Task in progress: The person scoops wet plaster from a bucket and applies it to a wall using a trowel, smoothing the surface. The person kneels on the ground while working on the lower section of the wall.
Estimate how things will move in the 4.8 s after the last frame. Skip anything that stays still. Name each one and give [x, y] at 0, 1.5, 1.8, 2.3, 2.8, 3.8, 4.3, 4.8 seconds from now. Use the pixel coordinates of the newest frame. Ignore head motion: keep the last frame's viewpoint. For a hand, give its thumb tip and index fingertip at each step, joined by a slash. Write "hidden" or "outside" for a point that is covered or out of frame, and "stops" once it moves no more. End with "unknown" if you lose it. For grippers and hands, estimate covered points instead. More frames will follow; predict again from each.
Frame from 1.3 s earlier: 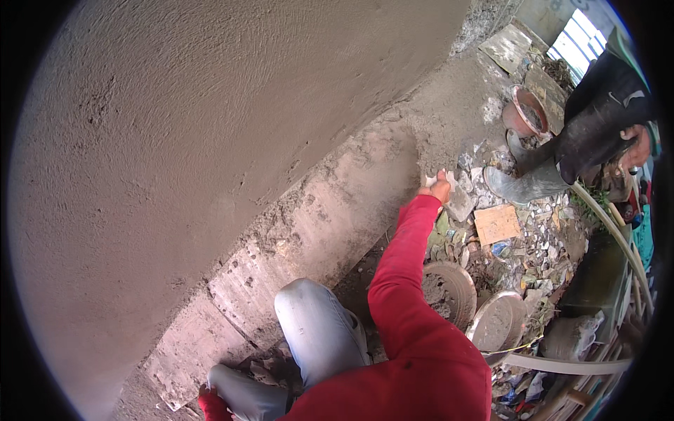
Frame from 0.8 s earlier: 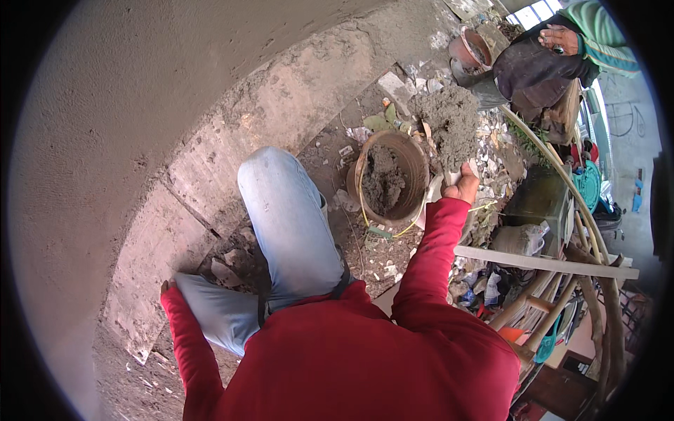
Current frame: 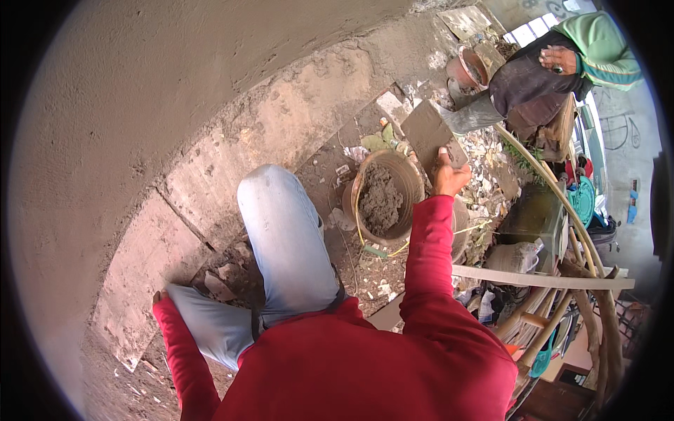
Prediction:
rectangular plastering trowel: [433, 137] [381, 76] [373, 61] [371, 70] [409, 100] [429, 212] [424, 200] [420, 175]
right hand: [436, 146]/[441, 144] [380, 71]/[384, 79] [378, 56]/[378, 64] [379, 69]/[380, 71] [426, 104]/[423, 103] [438, 217]/[442, 221] [436, 204]/[440, 207] [427, 179]/[430, 183]

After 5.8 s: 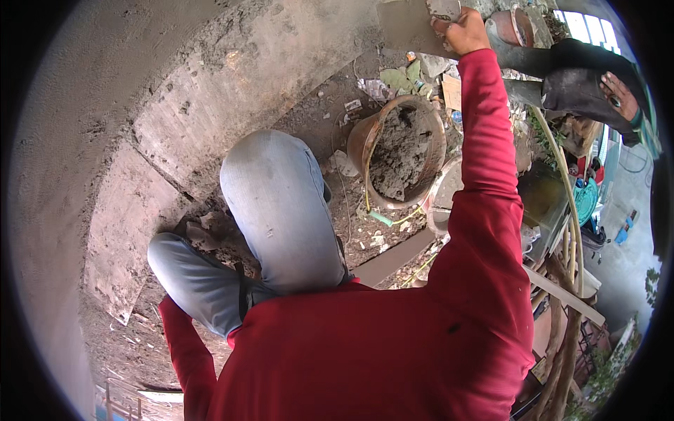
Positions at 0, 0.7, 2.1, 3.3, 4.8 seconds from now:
rectangular plastering trowel: [416, 25] [273, 110] hidden [483, 297] outside
left hand: [174, 297]/[169, 292] [166, 274]/[165, 270] [271, 303]/[259, 299] [294, 315]/[266, 282] [242, 206]/[180, 181]
right hand: [430, 20]/[435, 14] [294, 97]/[295, 94] outside [489, 324]/[489, 312] outside

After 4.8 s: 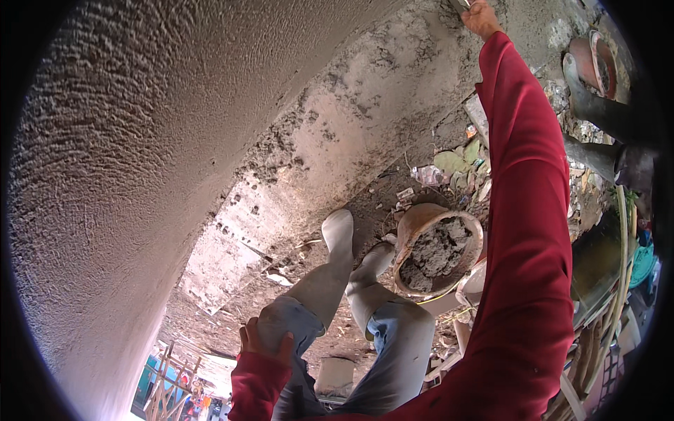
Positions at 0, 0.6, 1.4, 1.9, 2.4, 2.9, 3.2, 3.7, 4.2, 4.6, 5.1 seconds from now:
rectangular plastering trowel: [459, 5] [336, 98] [396, 80] [347, 111] [414, 170] [378, 162] [343, 125] [361, 148] [462, 304] [479, 300] [356, 188]
left hand: [290, 340]/[258, 322] [314, 357]/[284, 340] [307, 349]/[277, 332] [307, 351]/[279, 333] [305, 352]/[278, 338] [297, 357]/[284, 342] [293, 354]/[290, 343] [303, 350]/[275, 337] [312, 365]/[286, 347] [308, 363]/[283, 346] [291, 365]/[272, 347]
right hand: [471, 8]/[476, 4] [327, 121]/[334, 109] [412, 98]/[414, 79] [360, 129]/[368, 107] [421, 179]/[430, 172] [387, 176]/[399, 168] [342, 133]/[352, 126] [362, 156]/[373, 143] [463, 318]/[472, 310] [462, 316]/[476, 309] [367, 203]/[376, 196]

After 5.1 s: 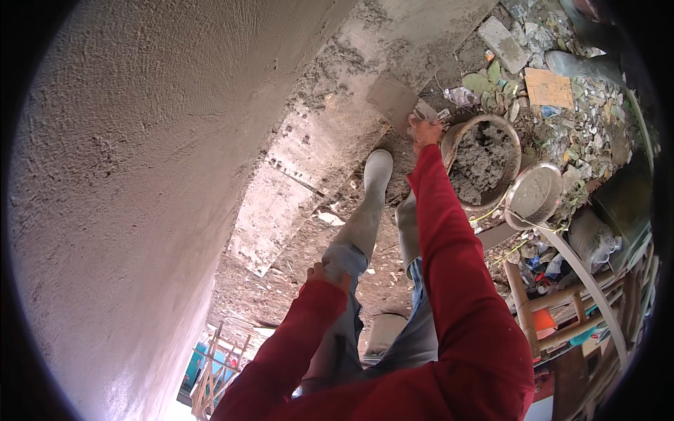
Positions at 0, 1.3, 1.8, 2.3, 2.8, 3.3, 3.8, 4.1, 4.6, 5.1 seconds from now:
rectangular plastering trowel: [400, 103] [342, 98] [345, 100] [498, 230] [517, 225] [467, 249] [328, 347] [293, 335] [240, 311] [216, 311]
brown mortar bucket with yellow and green handle: [480, 161] [480, 161] [480, 161] [480, 161] [480, 161] [480, 161] [480, 161] [480, 161] [482, 131] [484, 170]
left hand: [346, 284]/[326, 267] [341, 287]/[331, 271] [340, 286]/[337, 272] [359, 280]/[335, 262] [368, 275]/[343, 257] [356, 272]/[337, 249] [390, 237]/[400, 220] [442, 218]/[459, 193] [453, 149]/[456, 134] [470, 170]/[469, 156]
right hand: [413, 114]/[419, 110] [349, 105]/[356, 101] [354, 110]/[360, 103] [495, 252]/[502, 245] [506, 242]/[513, 237] [468, 273]/[469, 270] [327, 350]/[327, 348] [245, 336]/[243, 335] [240, 317]/[239, 314] [216, 311]/[214, 310]

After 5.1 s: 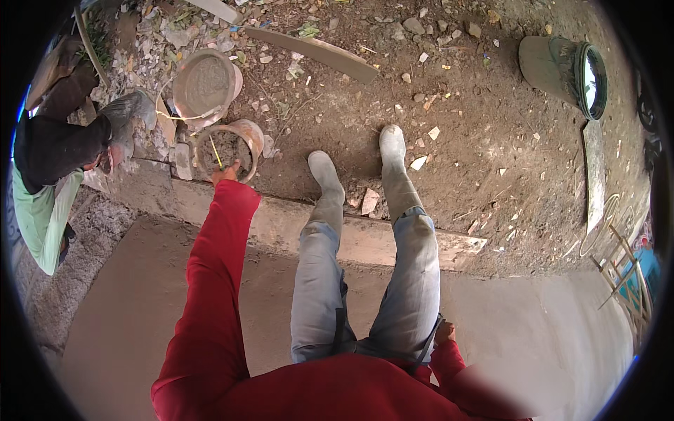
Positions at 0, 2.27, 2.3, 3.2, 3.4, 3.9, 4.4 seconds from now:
rectangular plastering trowel: [439, 328] [590, 124] [584, 118] [548, 146] [542, 145] [519, 131] [511, 132]
brown mortar bucket with yellow and green handle: [226, 151] [502, 75] stops
clear plastic cup: hidden [611, 78] [611, 78] [584, 69] [600, 79] [590, 104] [560, 100]
left hand: [234, 164]/[230, 169] [586, 152]/[573, 146] [585, 147]/[573, 140] [560, 179]/[549, 177] [552, 174]/[544, 172] [524, 153]/[513, 153] [513, 153]/[507, 154]
right hand: [436, 329]/[437, 329] [595, 154]/[587, 150] [594, 149]/[586, 147] [580, 81]/[579, 79] [597, 93]/[598, 90] [587, 121]/[587, 113] [555, 109]/[555, 102]

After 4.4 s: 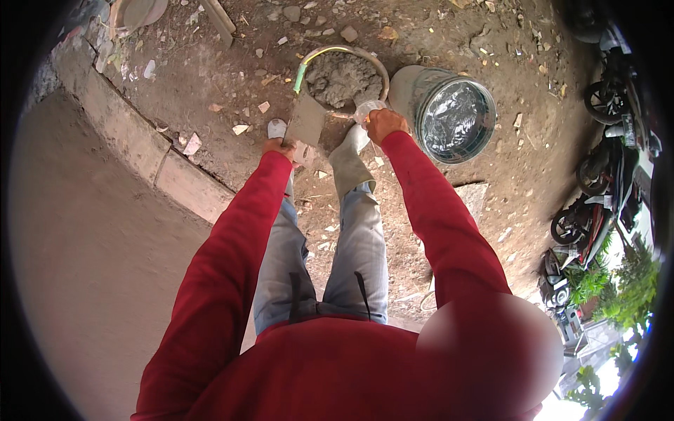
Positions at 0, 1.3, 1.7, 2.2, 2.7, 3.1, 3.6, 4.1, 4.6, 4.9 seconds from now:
rectangular plastering trowel: [304, 126] [334, 155] [328, 154] [368, 142] [365, 122] [346, 86] [344, 74] [369, 97] [366, 87] [341, 83]
clear plastic cup: [371, 114] [439, 132] [471, 138] [468, 124] stops
left hand: [293, 144]/[290, 145] [323, 172]/[321, 173] [318, 170]/[314, 173] [352, 158]/[355, 164] [300, 177]/[291, 167] [256, 186]/[239, 166] [252, 181]/[235, 163] stops
right hand: [365, 124]/[375, 119] [432, 154]/[441, 150] [461, 151]/[467, 154] [417, 154]/[423, 153] [366, 132]/[370, 130] [337, 98]/[345, 100] [332, 88]/[344, 84] [367, 109]/[372, 105] [361, 87]/[374, 86] [334, 103]/[342, 93]

